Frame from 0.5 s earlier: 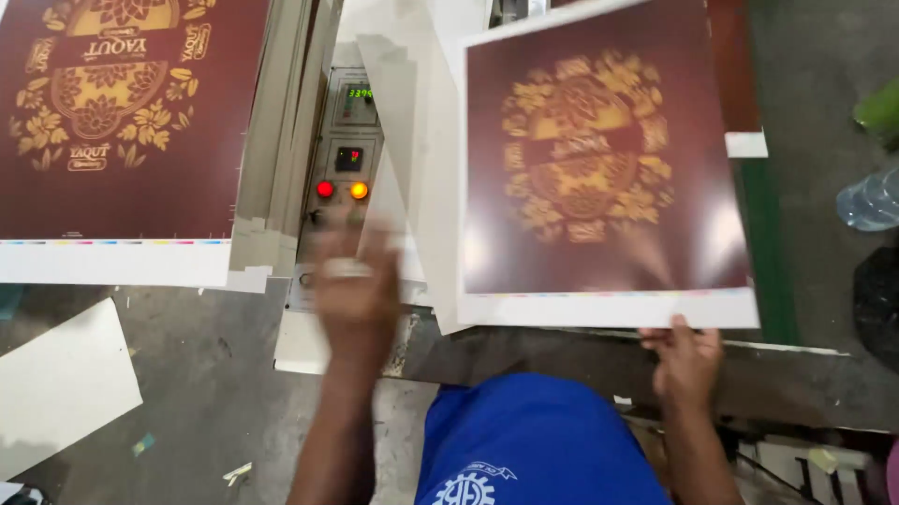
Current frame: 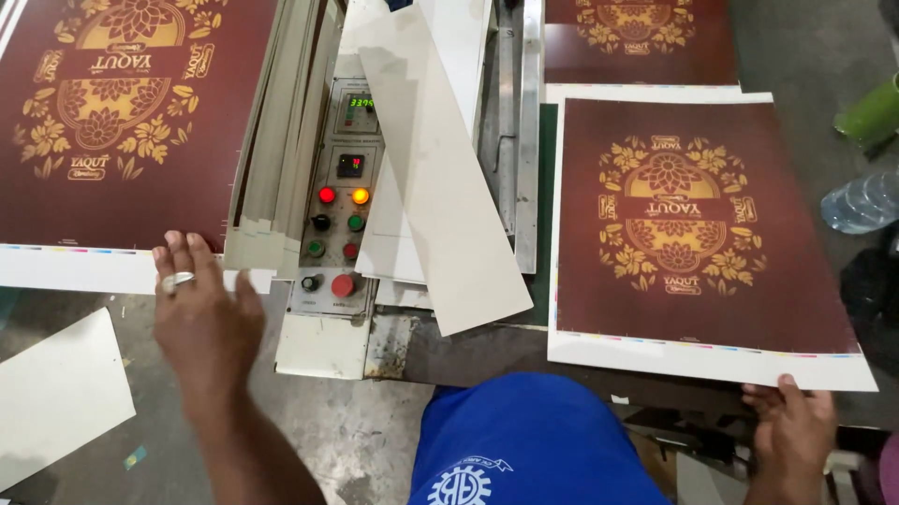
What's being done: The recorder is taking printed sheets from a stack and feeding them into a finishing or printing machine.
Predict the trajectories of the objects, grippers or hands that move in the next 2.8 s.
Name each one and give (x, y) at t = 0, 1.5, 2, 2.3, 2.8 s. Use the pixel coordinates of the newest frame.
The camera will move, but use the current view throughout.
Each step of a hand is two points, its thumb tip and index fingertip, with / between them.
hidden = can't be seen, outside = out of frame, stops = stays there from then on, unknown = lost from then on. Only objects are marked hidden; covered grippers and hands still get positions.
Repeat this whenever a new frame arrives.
maroon and gold printed sheet: (681, 217) (637, 35) (637, 35) (637, 35) hidden
maroon and gold printed sheet: (119, 81) (483, 122) (602, 174) (674, 209) (666, 167)
maroon and gold printed sheet: hidden (80, 61) (80, 61) (80, 61) (100, 73)
left hand: (243, 274)/(190, 238) (547, 323)/(536, 293) (226, 260)/(129, 242) (193, 256)/(155, 263) (177, 249)/(162, 268)
right hand: (784, 375)/(790, 366) (557, 247)/(538, 244) (683, 303)/(695, 290) (743, 365)/(758, 350) (697, 285)/(709, 273)

